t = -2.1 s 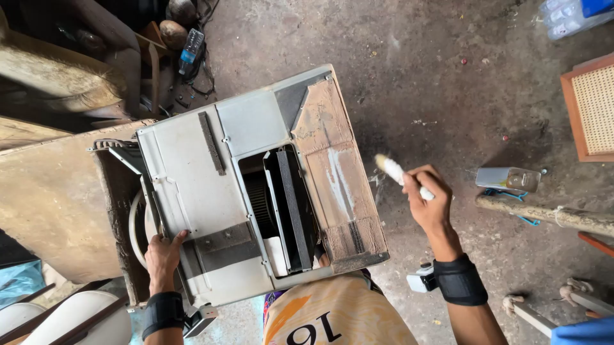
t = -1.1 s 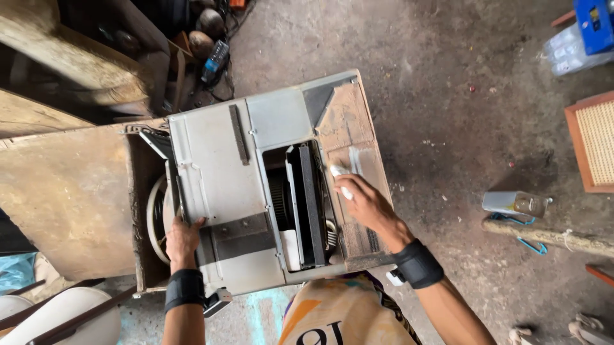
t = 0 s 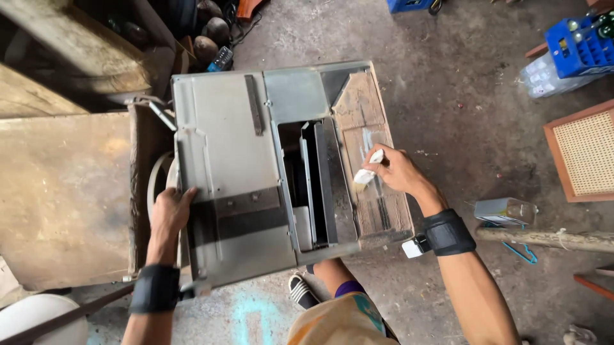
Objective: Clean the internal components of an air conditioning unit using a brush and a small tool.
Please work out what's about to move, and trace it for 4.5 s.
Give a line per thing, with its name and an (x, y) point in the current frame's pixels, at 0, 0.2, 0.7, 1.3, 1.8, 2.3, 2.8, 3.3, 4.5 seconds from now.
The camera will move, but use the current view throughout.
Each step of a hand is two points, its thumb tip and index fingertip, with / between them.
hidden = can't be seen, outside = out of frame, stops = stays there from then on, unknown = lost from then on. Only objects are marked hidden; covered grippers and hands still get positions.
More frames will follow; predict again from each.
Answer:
white paintbrush: (369, 168) (358, 121) (356, 115) (371, 88) (373, 103) (375, 85) (364, 84) (381, 89) (387, 85)
grey metal air conditioner panel with rectangular opening: (290, 172) (290, 167) (289, 168) (290, 169) (287, 162) (286, 163) (286, 163) (288, 165) (279, 162)
left hand: (196, 190)/(180, 199) (193, 189)/(179, 204) (197, 184)/(188, 197) (202, 192)/(197, 210) (201, 187)/(195, 203) (199, 188)/(193, 207) (199, 188)/(192, 203) (201, 188)/(195, 204) (197, 194)/(189, 210)
right hand: (366, 165)/(370, 162) (358, 121)/(359, 120) (350, 112)/(352, 111) (375, 85)/(377, 83) (384, 90)/(386, 89) (381, 77)/(385, 77) (371, 87)/(370, 81) (386, 85)/(388, 83) (385, 79)/(389, 82)

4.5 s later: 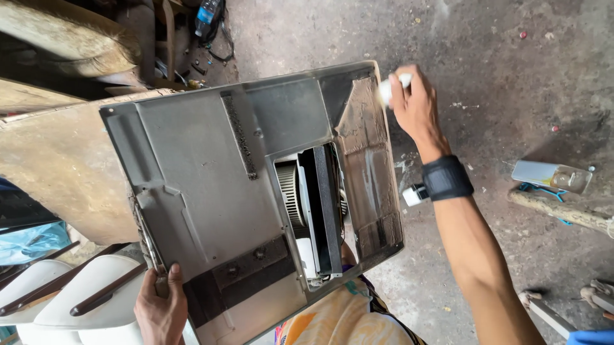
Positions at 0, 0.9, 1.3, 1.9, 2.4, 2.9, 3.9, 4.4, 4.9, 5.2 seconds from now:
white paintbrush: (393, 86) (415, 73) (399, 90) (393, 52) (387, 62) (380, 72) (381, 70) (378, 71) (392, 95) (387, 90)
long screwdriver: (154, 254) (153, 249) (155, 249) (157, 255) (157, 250) (157, 248) (159, 252) (157, 249) (157, 253) (141, 253)
right hand: (390, 80)/(396, 80) (422, 72)/(426, 67) (398, 85)/(402, 83) (396, 43)/(401, 38) (391, 57)/(396, 46) (383, 68)/(387, 62) (377, 64)/(383, 57) (374, 70)/(380, 58) (387, 81)/(393, 75) (385, 78)/(388, 71)

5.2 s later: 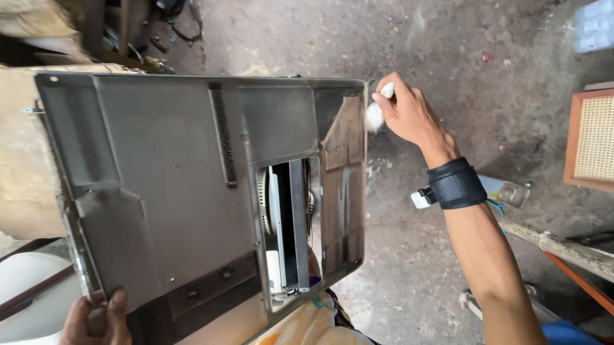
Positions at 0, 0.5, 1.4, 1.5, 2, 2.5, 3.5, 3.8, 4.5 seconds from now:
white paintbrush: (379, 107) (384, 105) (373, 164) (375, 179) (373, 190) (373, 230) (403, 278) (407, 290) (397, 290)
grey metal air conditioner panel with rectangular opening: (230, 203) (244, 202) (232, 232) (234, 232) (225, 236) (233, 226) (245, 217) (237, 217) (242, 212)
long screwdriver: (84, 273) (106, 268) (113, 282) (113, 280) (112, 284) (112, 275) (100, 238) (100, 223) (110, 223)
left hand: (119, 293)/(112, 304) (139, 286)/(126, 289) (137, 301)/(136, 305) (138, 298)/(137, 303) (136, 298)/(130, 302) (137, 294)/(133, 296) (123, 253)/(124, 246) (121, 239)/(117, 226) (133, 242)/(122, 227)
right hand: (378, 95)/(383, 88) (385, 103)/(390, 96) (377, 165)/(381, 158) (374, 169)/(379, 162) (375, 192)/(379, 186) (375, 216)/(377, 208) (391, 256)/(393, 242) (394, 262)/(398, 247) (390, 269)/(397, 253)

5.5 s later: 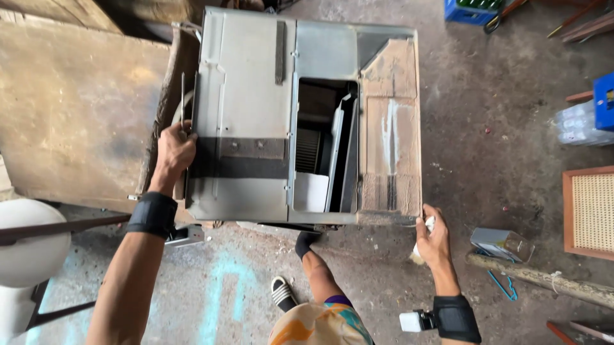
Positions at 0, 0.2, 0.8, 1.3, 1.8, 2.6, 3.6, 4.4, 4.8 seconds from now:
white paintbrush: (423, 240) (421, 233) (445, 215) (452, 189) (438, 182) (412, 146) (410, 113) (419, 81) (416, 136)
grey metal air conditioner panel with rectangular opening: (305, 120) (304, 118) (297, 124) (298, 126) (294, 118) (281, 124) (280, 118) (277, 125) (282, 112)
long screwdriver: (182, 113) (182, 111) (178, 139) (181, 199) (172, 204) (160, 199) (152, 196) (147, 203) (143, 194)
left hand: (194, 135)/(189, 123) (194, 134)/(188, 122) (191, 154)/(186, 144) (195, 209)/(179, 207) (183, 192)/(188, 206) (175, 187)/(180, 202) (169, 185)/(175, 206) (168, 193)/(172, 211) (163, 185)/(169, 206)
right hand: (420, 220)/(423, 208) (417, 213)/(421, 201) (433, 205)/(434, 198) (455, 189)/(469, 184) (442, 178)/(449, 172) (408, 137)/(415, 133) (415, 108)/(420, 102) (407, 92)/(415, 88) (406, 136)/(414, 134)

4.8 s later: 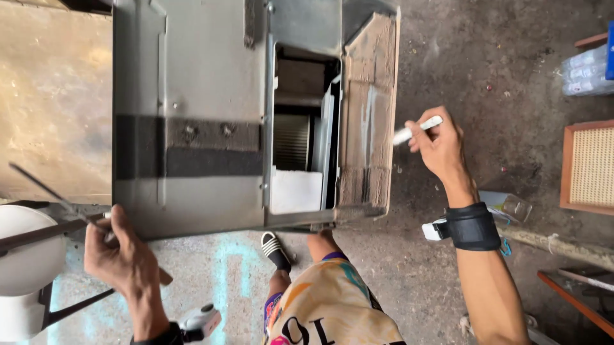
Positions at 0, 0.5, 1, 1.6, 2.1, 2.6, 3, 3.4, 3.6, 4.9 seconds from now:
white paintbrush: (415, 129) (387, 180) (396, 191) (381, 217) (410, 233) (409, 186) (400, 185) (396, 180) (393, 197) (406, 161)
grey metal air conditioner panel with rectangular opening: (255, 107) (253, 118) (251, 118) (248, 125) (250, 133) (249, 130) (248, 130) (238, 133) (238, 133) (244, 131)
long screwdriver: (88, 222) (96, 213) (101, 209) (97, 208) (97, 206) (92, 205) (99, 209) (97, 218) (97, 221) (104, 217)
left hand: (114, 210)/(126, 232) (116, 200)/(128, 218) (116, 197)/(128, 216) (110, 195)/(122, 210) (110, 194)/(121, 214) (111, 198)/(122, 219) (114, 200)/(122, 218) (108, 197)/(114, 219) (106, 194)/(110, 218) (118, 195)/(123, 220)
right hand: (404, 130)/(413, 127) (393, 181)/(402, 176) (407, 199)/(409, 191) (392, 214)/(394, 210) (409, 225)/(415, 220) (407, 190)/(417, 185) (394, 194)/(403, 184) (394, 189)/(398, 180) (392, 192)/(394, 186) (406, 149)/(413, 147)

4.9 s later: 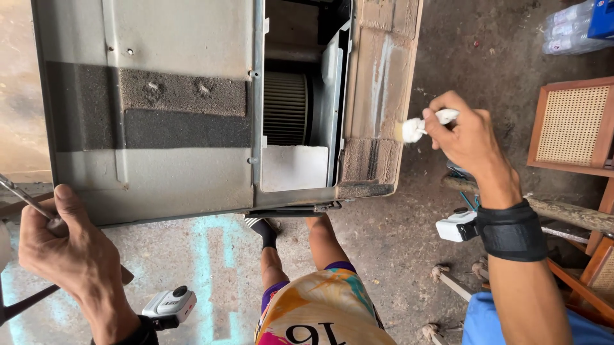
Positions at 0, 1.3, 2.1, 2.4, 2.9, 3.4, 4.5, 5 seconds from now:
white paintbrush: (426, 125) (413, 55) (401, 49) (380, 128) (381, 115) (411, 124) (396, 86) (394, 114)
grey metal air conditioner panel with rectangular opening: (230, 91) (216, 90) (223, 56) (222, 51) (249, 57) (271, 65) stops
long screwdriver: (48, 217) hidden outside (16, 212) (34, 177) (89, 177) (171, 99) (175, 69)
left hand: (63, 185)/(77, 218) (40, 217)/(46, 229) (41, 200)/(55, 219) (38, 189)/(54, 210) (67, 184)/(80, 203) (97, 182)/(93, 191) (235, 138)/(195, 99) (235, 135)/(180, 77)
right hand: (427, 110)/(434, 107) (428, 56)/(432, 51) (406, 66)/(409, 54) (389, 126)/(389, 119) (378, 146)/(379, 134) (423, 153)/(429, 135) (394, 104)/(404, 87) (391, 136)/(402, 119)

